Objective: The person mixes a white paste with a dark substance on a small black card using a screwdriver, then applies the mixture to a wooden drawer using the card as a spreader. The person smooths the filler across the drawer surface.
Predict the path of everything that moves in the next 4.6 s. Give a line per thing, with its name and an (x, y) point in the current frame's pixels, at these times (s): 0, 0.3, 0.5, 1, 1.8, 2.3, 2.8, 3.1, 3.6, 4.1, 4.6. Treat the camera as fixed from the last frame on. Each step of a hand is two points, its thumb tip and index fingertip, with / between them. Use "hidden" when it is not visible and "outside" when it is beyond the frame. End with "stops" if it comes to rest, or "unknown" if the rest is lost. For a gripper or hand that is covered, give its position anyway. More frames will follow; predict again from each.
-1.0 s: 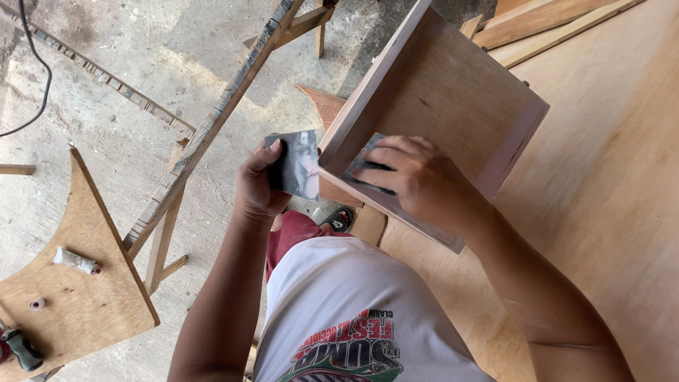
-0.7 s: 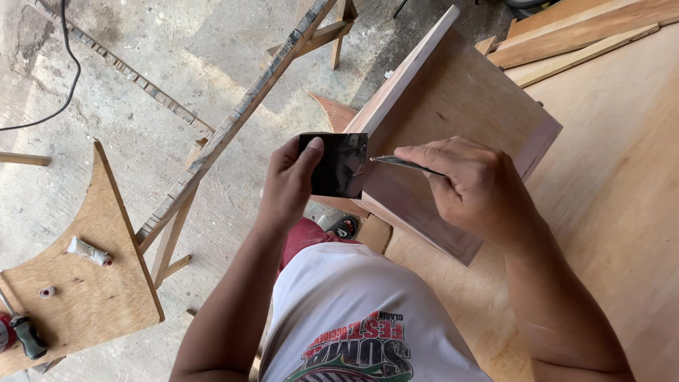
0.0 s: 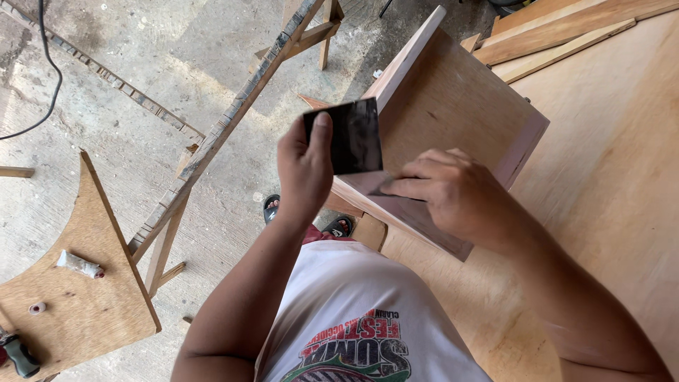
square black mixing card: (344, 137) (317, 126) (312, 132) (308, 141) (330, 136) (336, 134) (335, 134) (339, 133) (376, 180) (416, 201) (414, 183)
narrow black spreader card: (399, 189) (409, 174) (376, 177) (352, 179) (419, 207) (447, 228) (477, 253) (507, 271) (494, 238) (476, 226) (467, 214)
left hand: (315, 116)/(332, 121) (289, 110)/(303, 113) (290, 112)/(303, 117) (284, 127)/(294, 128) (310, 120)/(320, 122) (316, 121)/(320, 123) (313, 121)/(315, 123) (316, 119)/(316, 128) (360, 163)/(362, 162) (405, 177)/(404, 183) (416, 155)/(411, 172)
right hand: (424, 186)/(390, 193) (429, 173)/(398, 173) (394, 170)/(371, 176) (362, 177)/(349, 182) (426, 218)/(403, 219) (456, 242)/(432, 237) (488, 269)/(464, 261) (536, 287)/(498, 270) (492, 236)/(480, 237) (483, 245)/(467, 219) (486, 243)/(454, 209)

